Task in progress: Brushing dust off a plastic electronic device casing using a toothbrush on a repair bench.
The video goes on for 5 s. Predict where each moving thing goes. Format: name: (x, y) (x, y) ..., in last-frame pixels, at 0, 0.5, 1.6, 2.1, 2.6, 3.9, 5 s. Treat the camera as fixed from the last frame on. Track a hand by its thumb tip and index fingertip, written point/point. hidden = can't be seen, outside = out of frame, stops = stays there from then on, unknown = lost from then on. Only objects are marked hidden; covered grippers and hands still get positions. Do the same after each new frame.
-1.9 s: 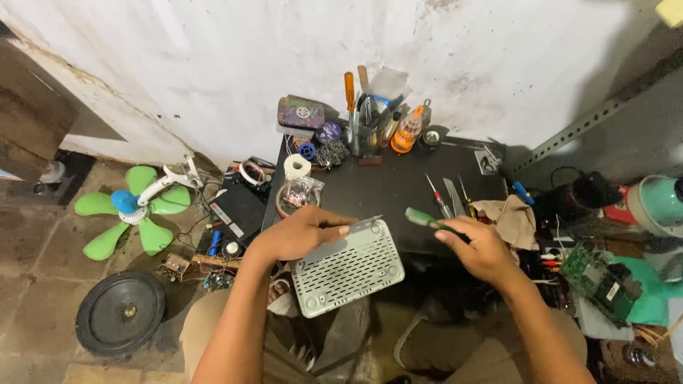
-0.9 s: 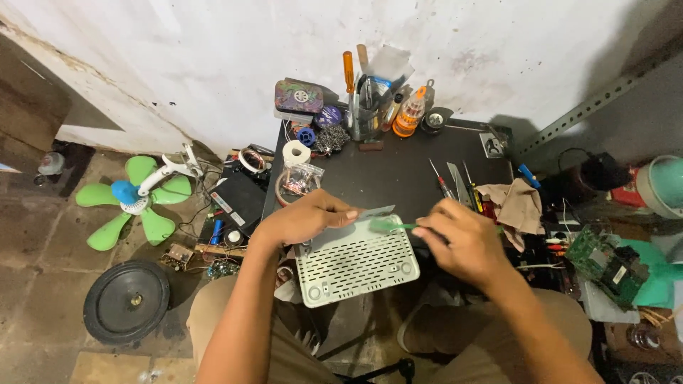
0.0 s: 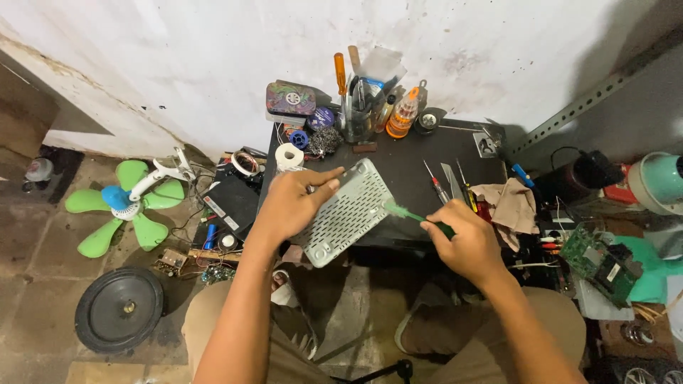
gray perforated device casing: (344, 213) (362, 215) (356, 200) (365, 192) (364, 174) (353, 166) (366, 178)
green toothbrush: (425, 221) (398, 221) (433, 226) (403, 240) (394, 245) (394, 229) (396, 176)
left hand: (339, 186)/(343, 176) (354, 186)/(360, 173) (338, 176)/(345, 161) (343, 170)/(348, 154) (337, 164)/(338, 146) (315, 157)/(315, 134) (329, 164)/(334, 142)
right hand: (427, 222)/(428, 222) (399, 224)/(407, 235) (432, 228)/(436, 230) (400, 245)/(406, 243) (388, 251)/(394, 251) (389, 235)/(394, 232) (401, 184)/(402, 187)

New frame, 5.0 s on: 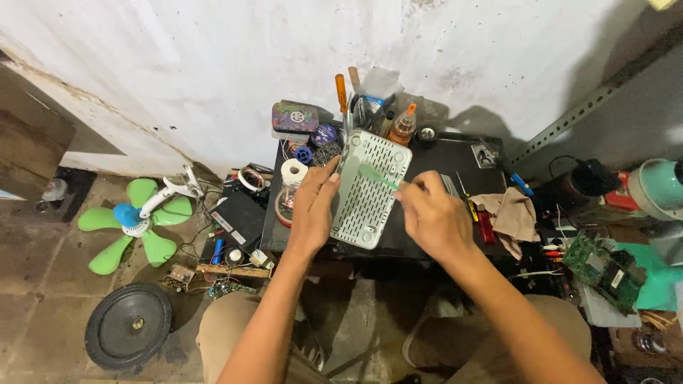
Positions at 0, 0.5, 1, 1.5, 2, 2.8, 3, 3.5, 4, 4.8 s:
gray perforated device casing: (368, 190) (342, 167) (342, 168) (334, 167) (335, 164) (336, 167) (348, 176) (371, 190) (386, 201) (379, 198)
green toothbrush: (397, 188) (384, 234) (385, 235) (402, 234) (407, 232) (429, 218) (411, 227) (422, 206) (440, 181) (451, 178)
left hand: (332, 177)/(337, 156) (307, 170)/(305, 145) (307, 171)/(304, 149) (300, 173)/(295, 150) (297, 177)/(293, 152) (297, 168)/(296, 149) (310, 167)/(311, 150) (333, 176)/(339, 160) (348, 184)/(355, 167) (343, 186)/(347, 165)
right hand: (402, 195)/(403, 198) (385, 242)/(386, 236) (387, 243)/(391, 241) (403, 239)/(406, 236) (405, 237)/(407, 233) (430, 225)/(431, 224) (412, 235)/(411, 229) (423, 209)/(424, 207) (442, 185)/(442, 183) (455, 184)/(455, 186)

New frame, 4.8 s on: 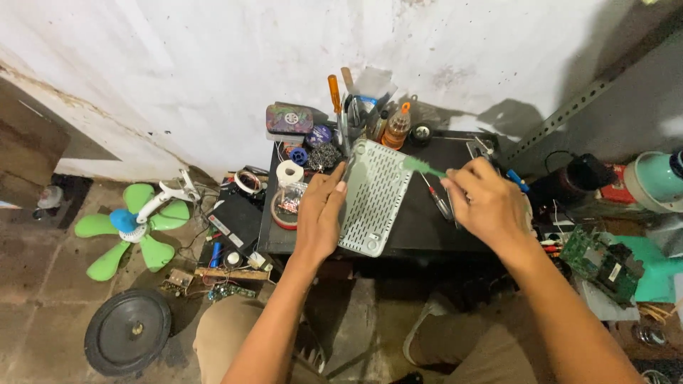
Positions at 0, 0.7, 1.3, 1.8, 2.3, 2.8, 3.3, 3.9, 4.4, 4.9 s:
gray perforated device casing: (374, 197) (384, 213) (385, 213) (368, 186) (370, 188) (362, 185) (374, 200) (386, 242) (374, 202) (337, 204)
green toothbrush: (445, 176) (420, 172) (419, 177) (381, 230) (381, 237) (408, 223) (445, 198) (436, 195) (436, 230) (385, 266)
left hand: (337, 187)/(341, 165) (353, 194)/(362, 176) (352, 192)/(360, 175) (326, 180)/(331, 157) (326, 181)/(332, 161) (322, 174)/(328, 153) (336, 184)/(340, 167) (363, 206)/(380, 210) (305, 174)/(334, 147) (311, 191)/(339, 172)
right hand: (449, 182)/(449, 184) (428, 175)/(427, 180) (425, 185)/(425, 188) (390, 239)/(391, 243) (379, 237)/(380, 244) (413, 230)/(411, 230) (447, 201)/(448, 196) (421, 205)/(422, 204) (418, 211)/(420, 220) (366, 248)/(367, 264)

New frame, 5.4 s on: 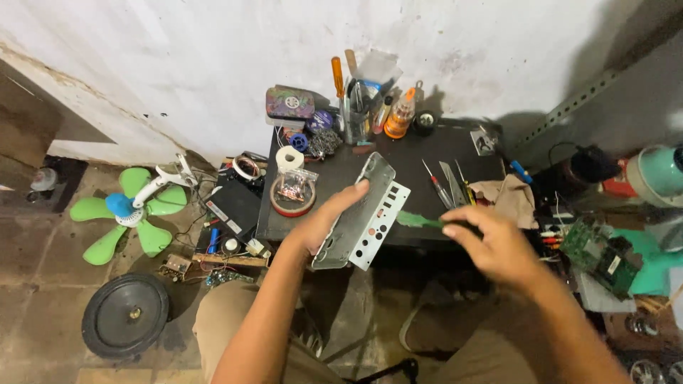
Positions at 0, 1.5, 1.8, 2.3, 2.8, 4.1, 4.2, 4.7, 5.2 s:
gray perforated device casing: (354, 217) (350, 200) (351, 203) (322, 185) (317, 187) (293, 179) (294, 179) (305, 179) (308, 177)
green toothbrush: (444, 224) (397, 237) (394, 238) (385, 235) (386, 242) (365, 267) (370, 259) stops
left hand: (353, 185)/(355, 186) (354, 172)/(360, 174) (356, 172)/(361, 174) (305, 163)/(323, 154) (286, 185)/(295, 174) (286, 190)/(291, 168) (305, 205)/(285, 190) (310, 192)/(296, 165) (326, 207)/(310, 189)
right hand: (449, 229)/(441, 220) (405, 235)/(397, 241) (402, 234)/(398, 243) (381, 244)/(387, 241) (385, 248)/(387, 249) (366, 272)/(370, 283) (371, 269)/(373, 277) stops

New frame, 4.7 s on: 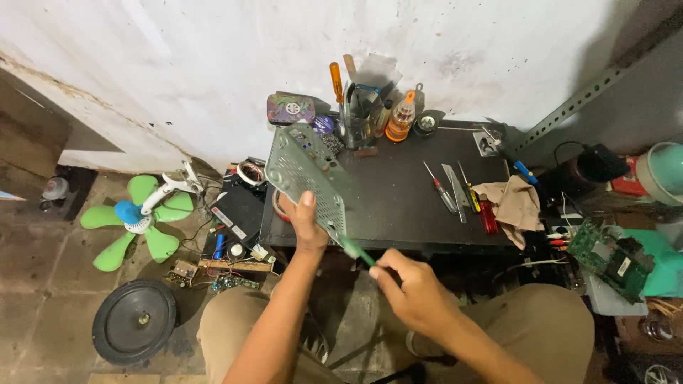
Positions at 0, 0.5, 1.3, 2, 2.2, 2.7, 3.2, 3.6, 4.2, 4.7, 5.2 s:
green toothbrush: (375, 266) (375, 262) (381, 262) (380, 254) (377, 256) (387, 239) (388, 247) (392, 243) (383, 259) (384, 259) (390, 236)
left hand: (312, 196)/(297, 169) (328, 211)/(311, 193) (296, 199)/(281, 175) (275, 188)/(291, 159) (275, 188)/(292, 165) (278, 185)/(296, 157) (285, 185)/(302, 158) (278, 191)/(289, 170) (280, 187)/(291, 159) (276, 188)/(286, 156) (280, 200)/(288, 178)
right hand: (374, 272)/(383, 280) (374, 270)/(379, 281) (379, 267)/(382, 276) (377, 260)/(377, 258) (375, 262)/(376, 260) (383, 244)/(386, 245) (384, 255)/(387, 255) (389, 250)/(392, 249) (381, 264)/(378, 261) (380, 265)/(380, 260) (382, 242)/(386, 240)

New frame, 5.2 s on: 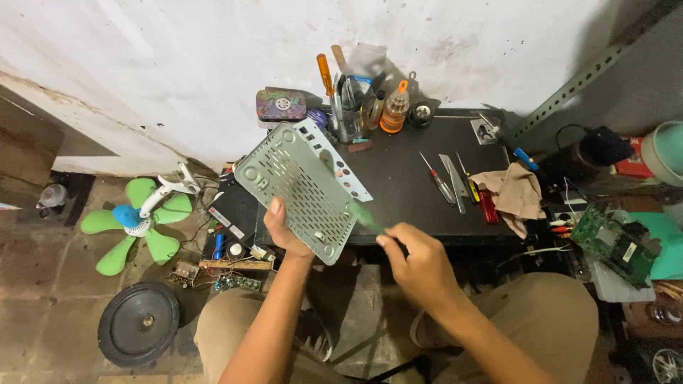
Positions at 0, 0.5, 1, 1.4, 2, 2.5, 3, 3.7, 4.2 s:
gray perforated device casing: (298, 192) (295, 193) (316, 192) (309, 189) (292, 183) (287, 188) (288, 189) (290, 187) (279, 186)
green toothbrush: (385, 233) (383, 233) (392, 223) (391, 226) (373, 251) (365, 256) (367, 256) (367, 258) (359, 266)
left hand: (271, 201)/(278, 178) (280, 201)/(291, 170) (301, 213)/(311, 194) (286, 197)/(298, 173) (271, 193)/(291, 166) (271, 203)/(287, 199) (269, 201)/(281, 213) (281, 209)/(283, 192) (268, 200)/(270, 177)
right hand: (377, 239)/(381, 237) (379, 241)/(382, 237) (388, 229)/(390, 228) (390, 232)/(392, 231) (372, 255)/(373, 262) (366, 263)/(369, 265) (371, 262)/(371, 271) (368, 268)/(370, 273) (359, 270)/(367, 283)

